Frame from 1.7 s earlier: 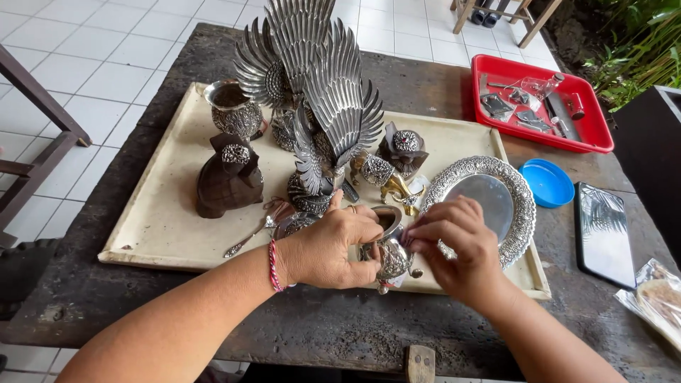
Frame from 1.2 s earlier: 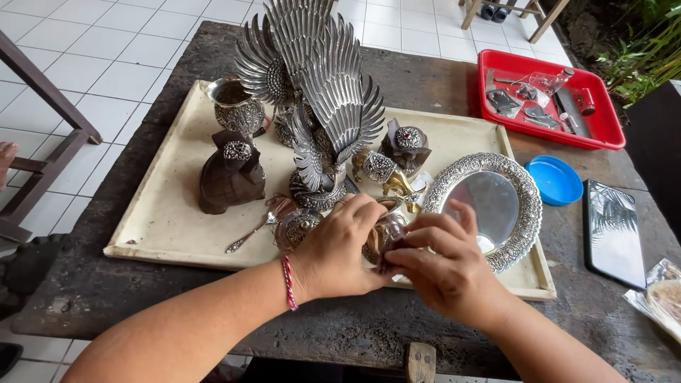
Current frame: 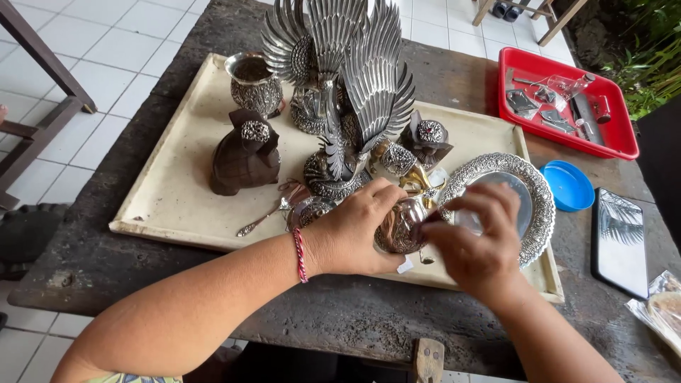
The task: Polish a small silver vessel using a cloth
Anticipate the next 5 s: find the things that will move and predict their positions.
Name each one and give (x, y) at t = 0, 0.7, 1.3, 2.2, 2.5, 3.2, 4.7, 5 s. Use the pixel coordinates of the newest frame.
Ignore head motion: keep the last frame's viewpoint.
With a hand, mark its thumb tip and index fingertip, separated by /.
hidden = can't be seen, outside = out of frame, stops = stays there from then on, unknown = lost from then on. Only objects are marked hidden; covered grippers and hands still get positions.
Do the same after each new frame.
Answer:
small purple polishing cloth: (425, 226) (421, 231) (407, 249) (416, 234) (403, 252) (405, 244) (405, 248) (399, 255)
left hand: (402, 262)/(405, 203) (407, 269)/(414, 201) (395, 251)/(412, 189) (388, 256)/(395, 203) (390, 255)/(391, 208) (391, 258)/(389, 221) (384, 258)/(391, 217) (396, 263)/(393, 220)
right hand: (422, 227)/(427, 227) (424, 231)/(430, 230) (404, 253)/(412, 247) (419, 233)/(426, 233) (403, 255)/(409, 252) (407, 243)/(413, 240) (407, 248)/(414, 247) (400, 260)/(405, 252)

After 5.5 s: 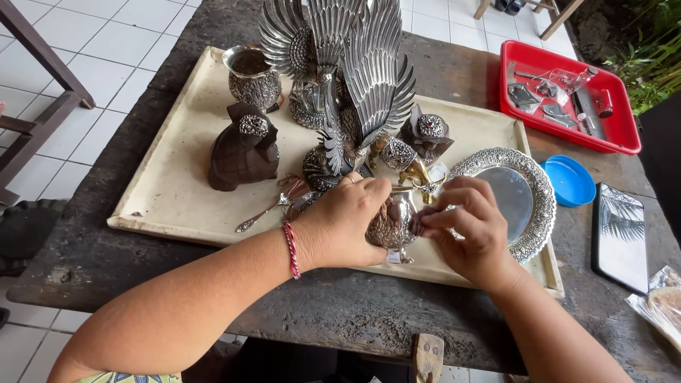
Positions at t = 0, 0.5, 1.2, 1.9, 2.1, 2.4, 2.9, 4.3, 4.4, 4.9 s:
small footed silver vessel: (392, 221) (396, 222) (402, 224) (407, 221) (409, 218) (405, 220) (407, 222) (399, 218) (400, 220) (410, 235)
small purple polishing cloth: (421, 221) (395, 249) (402, 248) (434, 213) (427, 222) (412, 238) (432, 213) (402, 243) (396, 249) (426, 224)
left hand: (381, 247)/(386, 209) (401, 253)/(385, 212) (417, 261)/(384, 219) (403, 257)/(394, 208) (405, 255)/(403, 197) (416, 242)/(408, 191) (411, 251)/(400, 203) (413, 258)/(398, 187) (415, 262)/(402, 188) (418, 274)/(412, 211)
right hand: (419, 229)/(426, 221) (390, 254)/(398, 250) (409, 251)/(408, 249) (435, 217)/(441, 212) (428, 225)/(432, 221) (409, 241)/(415, 233) (432, 218)/(437, 211) (406, 237)/(406, 239) (403, 253)/(402, 245) (434, 226)/(433, 220)

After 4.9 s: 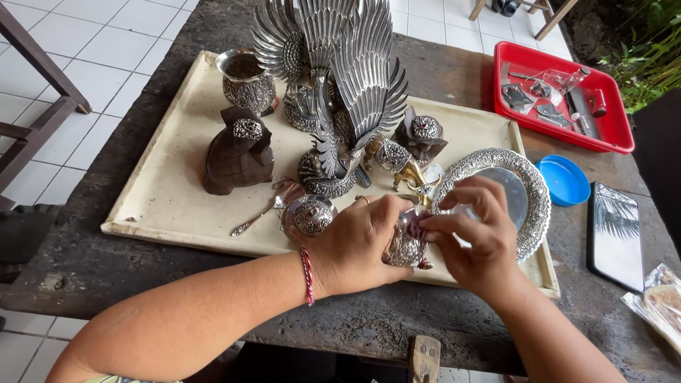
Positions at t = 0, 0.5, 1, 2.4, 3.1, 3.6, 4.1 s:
small purple polishing cloth: (420, 227) (399, 257) (416, 234) (414, 234) (392, 259) (419, 232) (394, 254)
left hand: (413, 277)/(406, 214) (414, 265)/(411, 221) (408, 272)/(404, 207) (399, 268)/(396, 210) (418, 271)/(406, 209) (418, 287)/(414, 220) (423, 273)/(410, 205)
right hand: (428, 229)/(427, 223) (410, 261)/(402, 254) (415, 242)/(423, 237) (420, 233)/(423, 236) (412, 263)/(401, 257) (427, 238)/(430, 230) (411, 260)/(402, 255)

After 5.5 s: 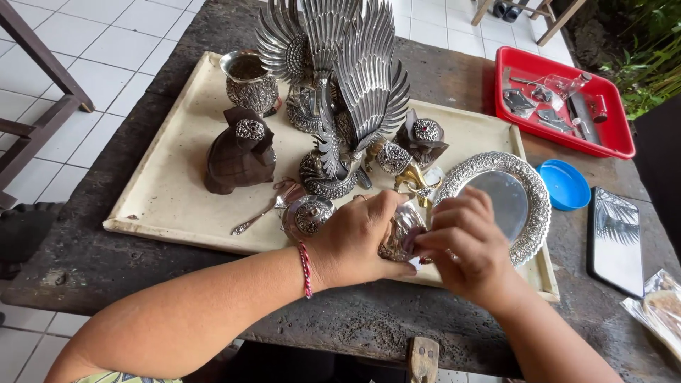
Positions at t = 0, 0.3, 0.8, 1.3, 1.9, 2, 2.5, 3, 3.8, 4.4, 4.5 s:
small purple polishing cloth: (416, 243) (423, 229) (410, 258) (413, 246) (396, 264) (402, 259) (415, 241) (394, 263) (413, 243) (389, 269) (412, 240)
left hand: (419, 273)/(404, 206) (409, 270)/(401, 202) (408, 272)/(393, 211) (399, 271)/(395, 221) (404, 270)/(398, 227) (410, 270)/(399, 227) (397, 270)/(389, 220) (408, 277)/(396, 226) (400, 279)/(389, 226) (414, 276)/(395, 221) (399, 270)/(388, 222)
right hand: (415, 248)/(419, 241) (424, 237)/(429, 232) (401, 261)/(408, 255) (412, 246)/(416, 252) (410, 272)/(401, 263) (416, 261)/(410, 256) (420, 256)/(419, 233) (406, 270)/(395, 262) (406, 245)/(418, 237) (401, 268)/(393, 264) (411, 242)/(420, 241)

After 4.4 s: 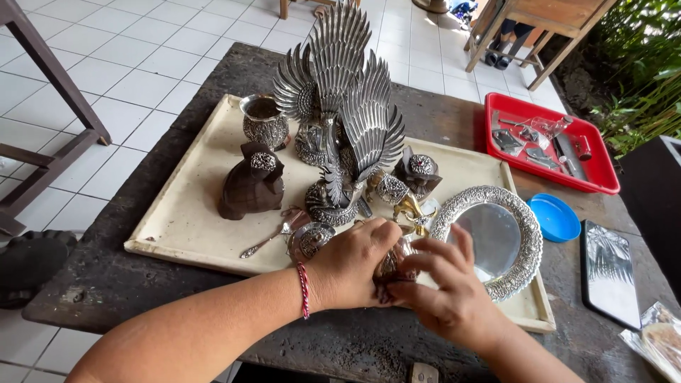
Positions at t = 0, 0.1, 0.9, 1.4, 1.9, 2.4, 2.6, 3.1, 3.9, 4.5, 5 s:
small footed silver vessel: (392, 262) (392, 262) (394, 263) (395, 258) (392, 256) (394, 256) (394, 259) (400, 261) (397, 257) (392, 250) (406, 258)
small purple polishing cloth: (388, 290) (410, 264) (416, 258) (424, 250) (403, 274) (408, 269) (402, 274) (394, 281) (413, 257) (398, 272) (433, 242)
left hand: (413, 299)/(394, 246) (398, 294)/(387, 247) (396, 297)/(386, 249) (397, 295)/(382, 246) (399, 289)/(386, 242) (402, 287)/(388, 242) (403, 295)/(387, 244) (420, 297)/(397, 252) (410, 295)/(388, 240) (408, 280)/(392, 231) (412, 302)/(395, 247)
right hand: (400, 290)/(392, 286) (409, 266)/(417, 265) (414, 265)/(421, 256) (424, 259)/(429, 252) (398, 282)/(403, 276) (406, 277)/(413, 269) (409, 277)/(410, 274) (403, 281)/(403, 281) (415, 257)/(419, 256) (393, 278)/(399, 273) (437, 242)/(429, 248)

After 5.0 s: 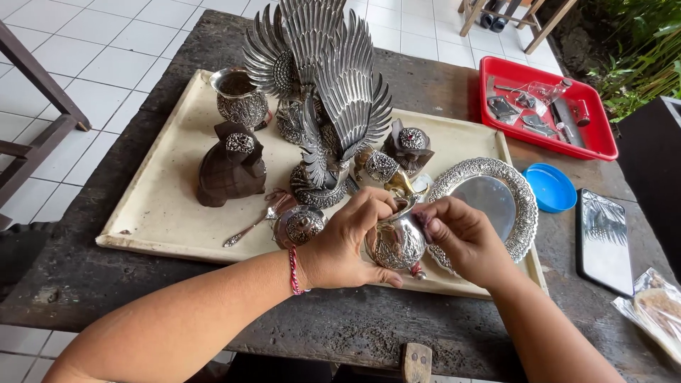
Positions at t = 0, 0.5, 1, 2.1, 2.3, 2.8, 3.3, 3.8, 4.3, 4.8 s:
small footed silver vessel: (396, 239) (395, 232) (398, 234) (395, 229) (394, 230) (395, 230) (398, 232) (395, 230) (391, 228) (391, 227)
small purple polishing cloth: (425, 220) (415, 222) (414, 228) (399, 252) (402, 247) (396, 256) (418, 228) (392, 256) (398, 248) (417, 232)
left hand: (404, 284)/(384, 228) (397, 264)/(383, 213) (388, 282)/(391, 221) (396, 281)/(387, 212) (389, 282)/(386, 212) (395, 282)/(387, 216) (390, 272)/(387, 217) (390, 273)/(386, 214) (394, 267)/(381, 211) (396, 271)/(380, 207)
right hand: (429, 221)/(421, 227) (422, 227)/(423, 223) (417, 232)/(425, 227) (402, 255)/(406, 248) (402, 246)/(411, 243) (400, 266)/(396, 251) (418, 232)/(426, 228) (389, 257)/(396, 251) (402, 247)/(408, 245) (415, 237)/(424, 231)

